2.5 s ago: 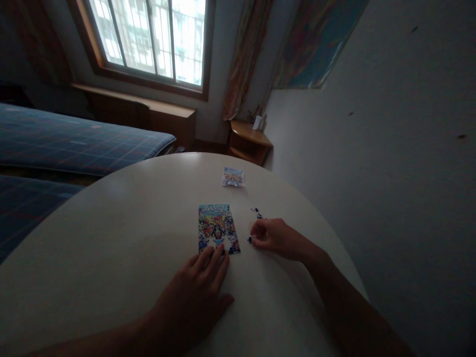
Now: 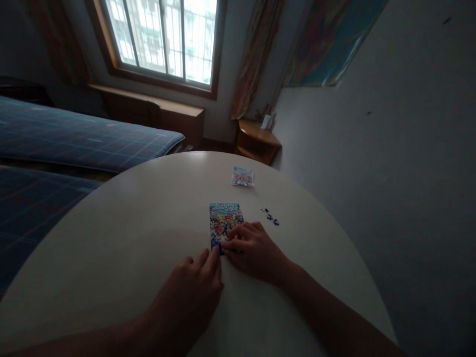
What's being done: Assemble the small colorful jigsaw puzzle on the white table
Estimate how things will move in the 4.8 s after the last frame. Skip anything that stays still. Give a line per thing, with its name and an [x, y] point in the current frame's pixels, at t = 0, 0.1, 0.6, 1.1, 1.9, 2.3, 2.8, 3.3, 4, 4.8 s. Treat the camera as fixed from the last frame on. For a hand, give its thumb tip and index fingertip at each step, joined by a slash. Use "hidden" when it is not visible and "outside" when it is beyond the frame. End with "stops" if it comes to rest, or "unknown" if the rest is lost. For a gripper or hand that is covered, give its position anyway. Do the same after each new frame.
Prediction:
partly assembled colorful jigsaw puzzle: [226, 226] [226, 226] [226, 226] [226, 226] [226, 226] [226, 226] [226, 226] [226, 226] [233, 234] [234, 235]
small black and pale jigsaw piece: [265, 210] [265, 210] [265, 210] [261, 218] [258, 228] [256, 232] [236, 240] [234, 242] hidden hidden
left hand: [213, 280]/[219, 274] [213, 279]/[221, 270] [217, 278]/[227, 258] [218, 280]/[224, 267] [233, 279]/[239, 254] [230, 277]/[238, 253] [235, 287]/[235, 259] [236, 300]/[238, 264] [248, 305]/[242, 271] [251, 311]/[244, 276]
right hand: [226, 251]/[222, 247] [226, 256]/[220, 249] [278, 211]/[274, 209] [262, 219]/[261, 218] [259, 228]/[260, 227] [255, 231]/[254, 231] [239, 242]/[235, 244] [238, 244]/[234, 244] [268, 223]/[265, 218] [268, 227]/[266, 223]

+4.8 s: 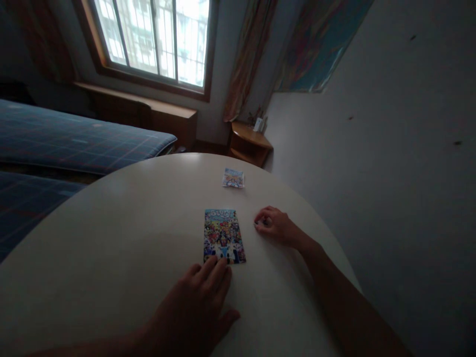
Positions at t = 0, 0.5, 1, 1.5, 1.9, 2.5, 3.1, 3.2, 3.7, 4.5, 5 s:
small blue patterned jigsaw piece: [257, 223] [244, 227] [229, 231] [225, 234] [229, 240] [231, 241] [232, 237] stops
right hand: [258, 226]/[255, 223] [249, 230]/[242, 227] [231, 233]/[225, 231] [229, 236]/[222, 235] [233, 241]/[226, 238] [240, 242]/[229, 242] [240, 241]/[226, 227] [240, 241]/[225, 226] [239, 240]/[225, 225] [238, 240]/[226, 224] [237, 243]/[223, 227]

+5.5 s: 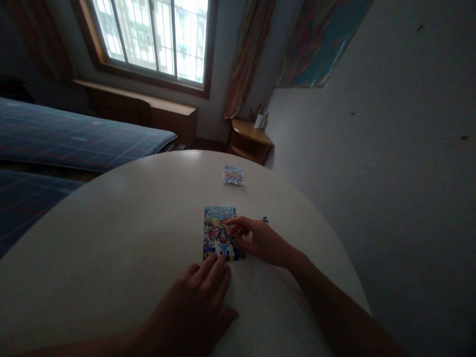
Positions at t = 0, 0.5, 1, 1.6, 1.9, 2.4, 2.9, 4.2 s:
small blue patterned jigsaw piece: [232, 237] [231, 239] [231, 237] [231, 237] [233, 240] [234, 244] [232, 247] [217, 247]
right hand: [238, 242]/[224, 226] [237, 241]/[224, 226] [236, 239]/[224, 225] [237, 238]/[225, 225] [236, 245]/[230, 232] [236, 250]/[235, 244] [234, 255]/[234, 246] [220, 252]/[216, 251]

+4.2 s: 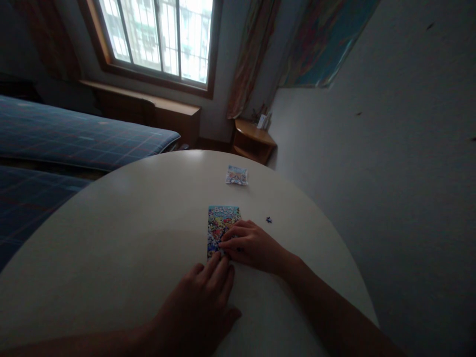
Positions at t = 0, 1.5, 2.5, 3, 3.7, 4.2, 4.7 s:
small blue and black jigsaw piece: [269, 219] [269, 219] [269, 221] [255, 231] [236, 237] [235, 239] [235, 233]
right hand: [224, 252]/[220, 250] [225, 255]/[217, 247] [267, 221]/[267, 219] [253, 233]/[256, 231] [235, 240]/[234, 237] [235, 242]/[232, 240] [236, 234]/[235, 234]

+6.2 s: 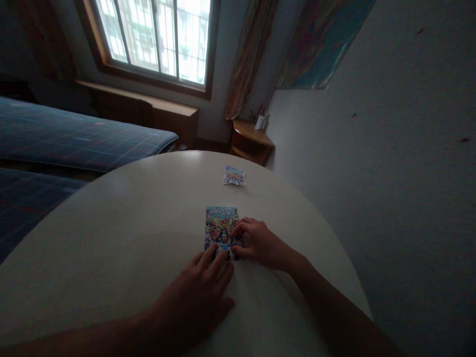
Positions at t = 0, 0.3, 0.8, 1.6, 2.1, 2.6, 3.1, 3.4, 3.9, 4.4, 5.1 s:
left hand: [236, 299]/[234, 268] [235, 300]/[233, 268] [235, 300]/[234, 269] [234, 299]/[233, 268] [236, 300]/[233, 268] [235, 299]/[233, 269] [235, 299]/[234, 268] [234, 306]/[234, 272] [235, 311]/[234, 272] stops
right hand: [233, 250]/[232, 239] [233, 246]/[231, 241] [236, 236]/[233, 235] [233, 238]/[229, 238] [232, 241]/[227, 240] [232, 240]/[229, 216] [238, 230]/[234, 219] [238, 230]/[235, 229] [238, 234]/[234, 234] [237, 238]/[232, 240] [235, 236]/[232, 239]

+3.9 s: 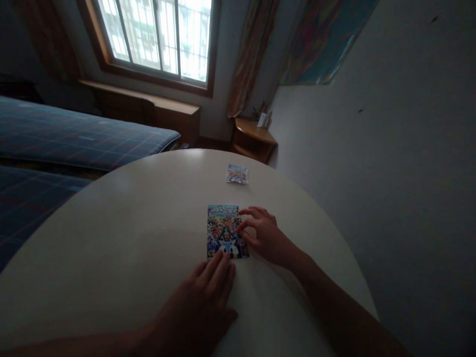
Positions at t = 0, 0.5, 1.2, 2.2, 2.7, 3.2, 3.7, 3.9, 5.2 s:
left hand: [238, 310]/[237, 271] [237, 309]/[236, 272] [238, 310]/[236, 270] [234, 296]/[235, 279] [234, 297]/[234, 281] [233, 294]/[237, 272] [236, 303]/[243, 259] stops
right hand: [241, 233]/[237, 233] [239, 237]/[235, 239] [237, 234]/[234, 237] [244, 222]/[238, 212] [247, 221]/[242, 212] [241, 236]/[239, 217] [242, 249]/[238, 232] [244, 250]/[236, 236] [243, 238]/[238, 225]

